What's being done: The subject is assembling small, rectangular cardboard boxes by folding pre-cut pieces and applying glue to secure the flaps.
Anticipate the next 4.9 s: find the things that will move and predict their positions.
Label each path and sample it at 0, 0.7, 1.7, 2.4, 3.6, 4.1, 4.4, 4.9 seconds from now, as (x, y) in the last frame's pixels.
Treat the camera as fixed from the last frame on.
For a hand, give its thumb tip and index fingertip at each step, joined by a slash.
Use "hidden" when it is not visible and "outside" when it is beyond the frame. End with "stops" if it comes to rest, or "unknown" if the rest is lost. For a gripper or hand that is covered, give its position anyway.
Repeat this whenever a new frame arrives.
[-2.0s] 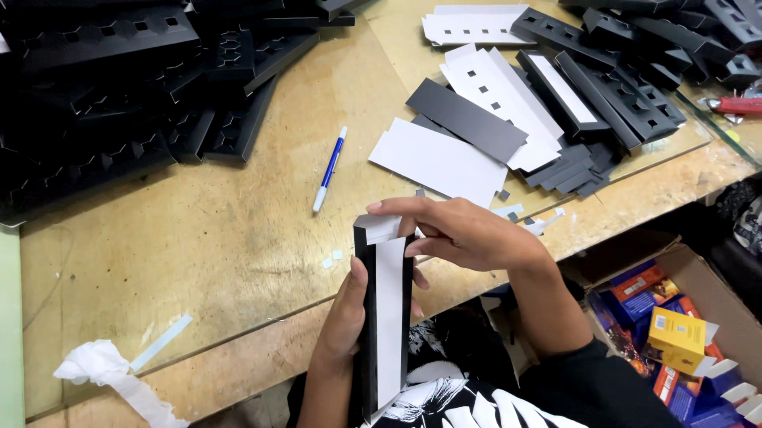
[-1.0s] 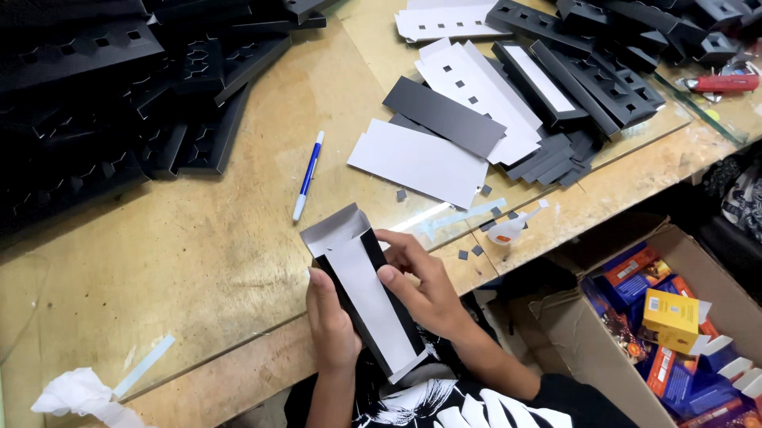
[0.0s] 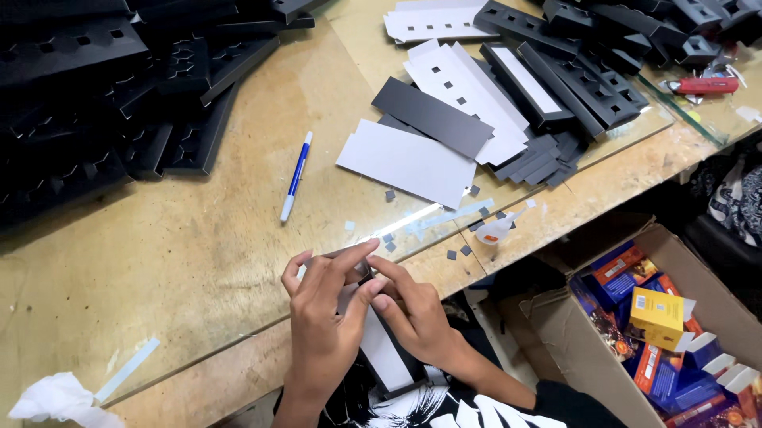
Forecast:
black cardboard box with white panel: (376, 336) (376, 320) (396, 333) (389, 333) stops
left hand: (380, 278)/(374, 246) (361, 295)/(326, 262) (396, 312)/(363, 276) (384, 306)/(347, 271) (380, 304)/(339, 268) stops
right hand: (379, 298)/(372, 260) (396, 288)/(396, 248) (421, 281)/(420, 289) (424, 280)/(423, 267) (400, 294)/(410, 280) (401, 293)/(402, 281) stops

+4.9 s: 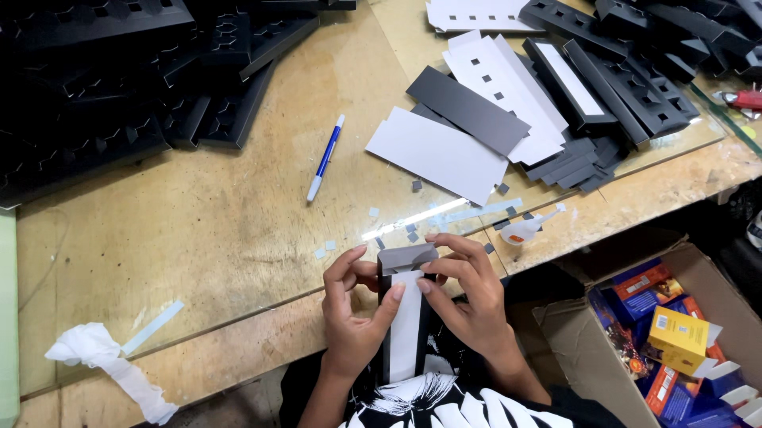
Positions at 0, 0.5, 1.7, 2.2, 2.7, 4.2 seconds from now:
black cardboard box with white panel: (406, 319) (406, 320) (403, 324) (401, 325) (400, 323) (399, 335)
left hand: (398, 288)/(363, 250) (398, 287)/(363, 251) (393, 292)/(396, 269) (389, 287)/(396, 274) (385, 282)/(378, 273) (378, 292)/(388, 287)
right hand: (423, 281)/(427, 269) (424, 281)/(429, 266) (435, 270)/(420, 252) (427, 280)/(405, 264) (421, 277)/(422, 258) (420, 283)/(409, 276)

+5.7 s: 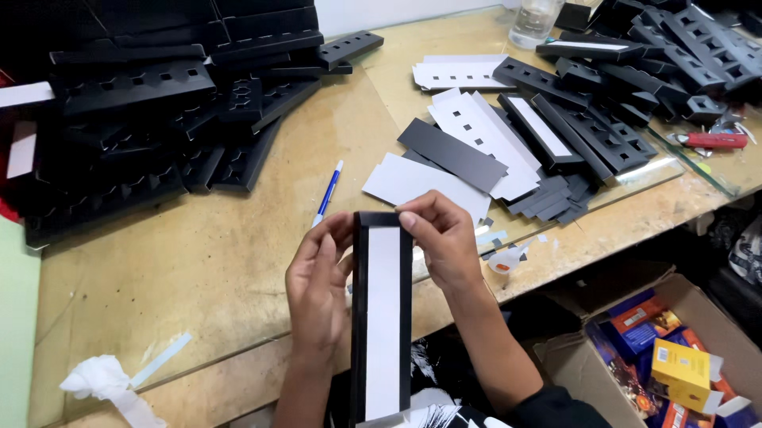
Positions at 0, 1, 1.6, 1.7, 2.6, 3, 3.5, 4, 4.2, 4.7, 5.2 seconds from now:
black cardboard box with white panel: (382, 319) (366, 382) (371, 373) stops
small white glue bottle: (504, 260) (504, 260) (498, 263) (477, 284) (410, 293) (407, 293) (408, 290) (408, 288) (409, 288) (423, 290) (416, 291)
left hand: (330, 240)/(342, 216) (321, 296)/(341, 305) (327, 299)/(348, 298) stops
right hand: (402, 216)/(402, 213) (558, 269)/(578, 236) (498, 268)/(487, 243) (485, 296)/(474, 270) (385, 289)/(393, 283) (381, 289)/(391, 285) (386, 281)/(393, 280) (388, 279)/(394, 276) (391, 279)/(396, 276) (408, 279)/(417, 274) (395, 283)/(407, 276)

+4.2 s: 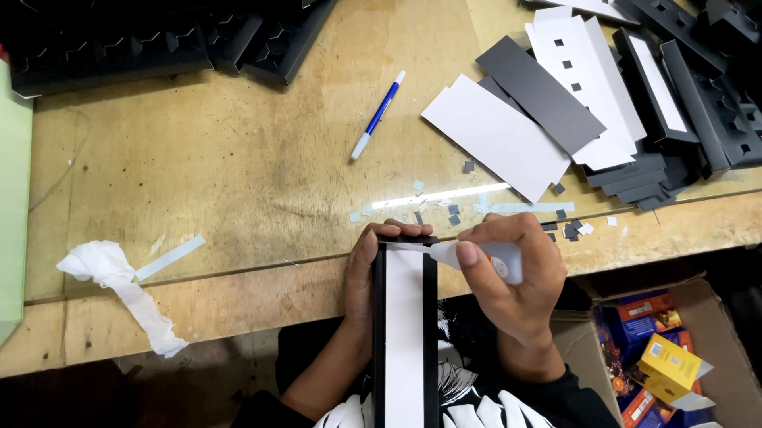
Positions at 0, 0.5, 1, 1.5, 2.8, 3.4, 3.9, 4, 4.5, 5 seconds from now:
black cardboard box with white panel: (405, 335) (404, 335) (404, 335) (403, 335) (400, 340) (404, 359) stops
small white glue bottle: (487, 259) (500, 265) (489, 262) (517, 263) (546, 262) (588, 268) (606, 257) (606, 256) (589, 232) (569, 225)
left hand: (368, 234)/(395, 238) (368, 236)/(393, 239) (368, 236)/(393, 239) (370, 238)/(394, 237) (361, 227)/(384, 239) (372, 230)/(382, 258) (376, 229)/(386, 251) (378, 230)/(386, 251) (377, 226)/(384, 249) (381, 233)/(391, 236)
right hand: (463, 241)/(467, 238) (481, 246)/(491, 240) (463, 245)/(477, 239) (495, 245)/(516, 240) (547, 240)/(564, 231) (607, 250)/(600, 249) (630, 241)/(618, 245) (630, 241)/(618, 244) (601, 242)/(606, 221) (561, 237)/(590, 206)

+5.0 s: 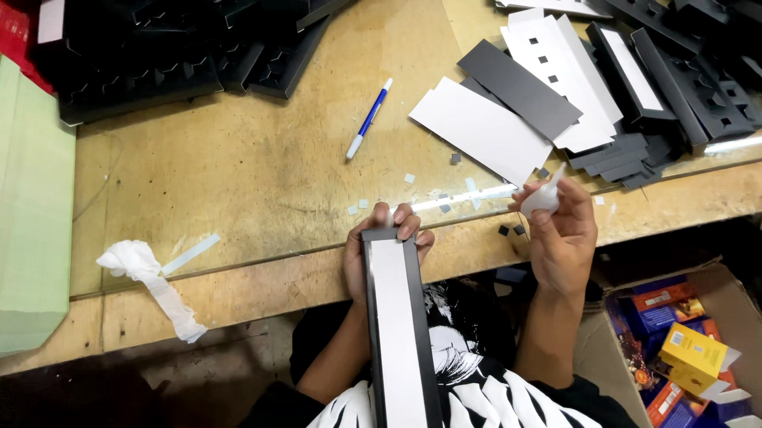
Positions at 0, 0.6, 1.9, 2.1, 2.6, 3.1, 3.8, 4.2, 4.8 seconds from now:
black cardboard box with white panel: (398, 329) (398, 328) (394, 324) (392, 323) (394, 321) (396, 314) (467, 283) (496, 272) (419, 211)
small white glue bottle: (542, 199) (570, 198) (553, 209) (550, 208) (559, 207) stops
left hand: (368, 218)/(378, 221) (366, 216)/(377, 216) (364, 217)/(377, 210) (364, 219)/(377, 210) (368, 219)/(379, 209) (368, 212)/(381, 199) (333, 239)/(355, 241) (384, 279)/(397, 213) (426, 276)/(399, 212)
right hand: (537, 211)/(560, 180) (554, 204)/(574, 179) (540, 225)/(567, 197) (546, 228)/(583, 190) (454, 314)/(447, 279) (420, 297)/(394, 286) (471, 265)/(463, 237) (496, 264)/(441, 266) (454, 250)/(451, 189)

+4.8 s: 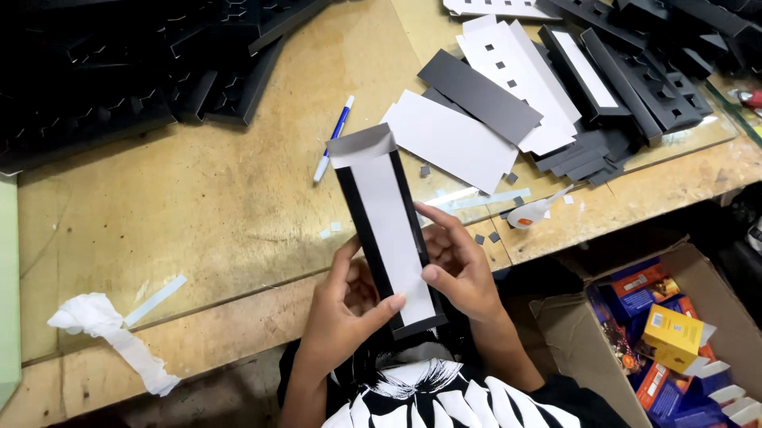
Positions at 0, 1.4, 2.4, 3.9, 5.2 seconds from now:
black cardboard box with white panel: (388, 232) (398, 302) (402, 338) (418, 335) (379, 355)
left hand: (402, 297)/(369, 233) (368, 248)/(372, 241) (371, 282)/(382, 276) (360, 260)/(379, 248) (332, 257)/(344, 275)
right hand: (425, 271)/(418, 206) (402, 242)/(395, 229) (411, 267)/(406, 261) (417, 243)/(428, 239) (529, 214)/(532, 205)

